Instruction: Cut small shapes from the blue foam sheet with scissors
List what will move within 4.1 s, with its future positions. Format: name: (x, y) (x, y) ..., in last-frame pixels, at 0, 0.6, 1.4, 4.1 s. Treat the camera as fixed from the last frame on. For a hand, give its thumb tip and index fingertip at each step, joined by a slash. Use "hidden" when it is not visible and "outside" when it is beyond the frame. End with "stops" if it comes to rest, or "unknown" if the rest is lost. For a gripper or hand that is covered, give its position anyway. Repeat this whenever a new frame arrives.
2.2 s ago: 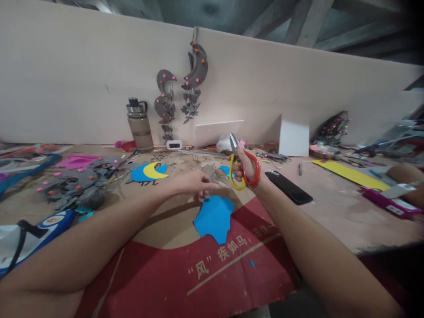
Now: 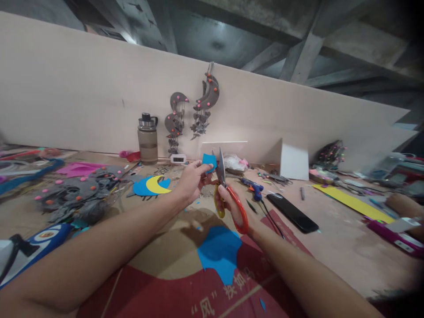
red and yellow handled scissors: (227, 191) (213, 193) (204, 160) (195, 153)
small blue foam piece: (209, 162) (221, 176) (195, 141) (184, 133)
left hand: (217, 166)/(210, 165) (228, 180)/(223, 180) (200, 143)/(198, 143) (187, 136)/(190, 135)
right hand: (217, 186)/(219, 197) (213, 196)/(215, 187) (290, 207)/(307, 206) unknown

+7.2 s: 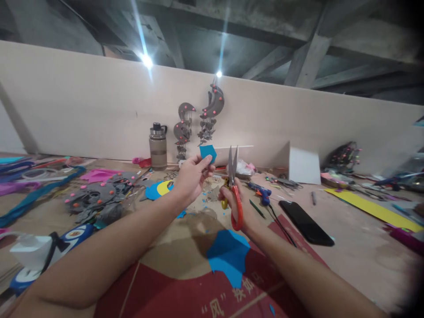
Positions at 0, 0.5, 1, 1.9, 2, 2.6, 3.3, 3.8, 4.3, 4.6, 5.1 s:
small blue foam piece: (208, 154) (211, 162) (214, 166) stops
left hand: (216, 156)/(209, 159) (219, 165)/(211, 166) (221, 169)/(214, 169) (221, 169)/(215, 170) (221, 169)/(216, 170) (220, 169)/(215, 170) stops
right hand: (220, 187)/(223, 184) (220, 187)/(223, 196) (219, 189)/(220, 193) (220, 189)/(223, 195) (219, 189)/(222, 195) (219, 188)/(224, 196) (221, 187)/(222, 193) stops

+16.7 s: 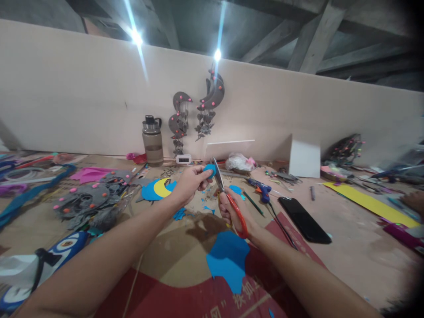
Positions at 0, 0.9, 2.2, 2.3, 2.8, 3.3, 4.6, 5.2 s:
small blue foam piece: (209, 170) (208, 170) (208, 170) (209, 170) (206, 168) (205, 167) (203, 167) (201, 165)
left hand: (215, 170)/(210, 177) (215, 171)/(209, 176) (215, 171)/(208, 176) (215, 171)/(208, 175) (212, 168)/(206, 173) (211, 167)/(206, 172) (207, 164)/(200, 171) (207, 165)/(202, 168)

